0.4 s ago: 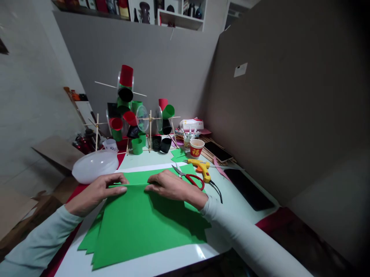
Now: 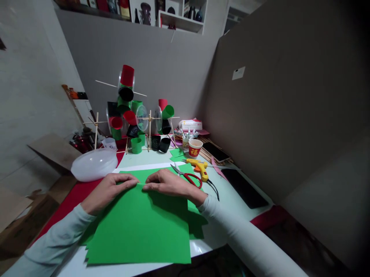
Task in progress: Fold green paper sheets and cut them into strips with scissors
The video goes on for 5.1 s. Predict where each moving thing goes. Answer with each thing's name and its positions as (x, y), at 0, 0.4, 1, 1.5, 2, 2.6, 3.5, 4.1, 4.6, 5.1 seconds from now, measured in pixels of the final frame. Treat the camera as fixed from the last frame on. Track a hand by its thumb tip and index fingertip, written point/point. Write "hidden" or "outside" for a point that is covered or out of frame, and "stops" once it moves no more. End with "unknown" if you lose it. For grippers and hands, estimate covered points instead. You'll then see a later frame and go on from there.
green paper sheets: (143, 219) (157, 205) (154, 219) (155, 221) (152, 217) (155, 218) (140, 217) (141, 210) (140, 210) (142, 202)
left hand: (140, 179)/(139, 184) (125, 190)/(124, 192) (117, 210)/(116, 218) (122, 208)/(114, 232) (120, 193)/(117, 200) (121, 193)/(115, 209) (125, 184)/(122, 192) (133, 181)/(119, 195) (131, 184)/(118, 196) (128, 175)/(126, 179)
right hand: (142, 188)/(152, 193) (165, 175)/(172, 182) (176, 186)/(177, 178) (178, 183)/(178, 182) (177, 179)/(176, 182) (176, 167)/(178, 172) (138, 209)/(135, 192) (132, 224)/(130, 197) (130, 223)/(129, 197) (147, 188)/(147, 169)

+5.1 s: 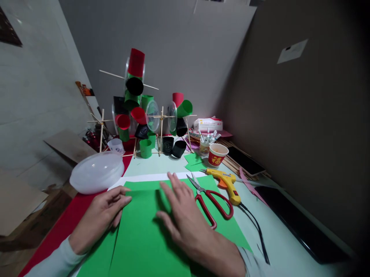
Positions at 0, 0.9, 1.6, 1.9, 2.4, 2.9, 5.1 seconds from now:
green paper sheets: (151, 237) (151, 236) (152, 239) (155, 241) (153, 243) (152, 239) (152, 250)
left hand: (134, 194)/(131, 195) (126, 203)/(128, 193) (123, 203)/(123, 201) (129, 198)/(127, 203) (132, 200)/(135, 200) (130, 199)/(135, 194) (174, 231)/(191, 220)
right hand: (158, 215)/(158, 185) (170, 189)/(172, 192) (167, 195)/(173, 195) (168, 190)/(169, 194) (168, 197)/(166, 198) (140, 272)/(137, 226) outside

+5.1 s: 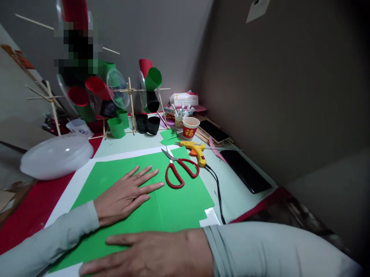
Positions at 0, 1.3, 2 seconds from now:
green paper sheets: (124, 212) (115, 228) (124, 221)
left hand: (148, 196)/(163, 185) (150, 199)/(163, 182) (145, 187)/(155, 169)
right hand: outside outside/(101, 274) (152, 200)/(153, 185)

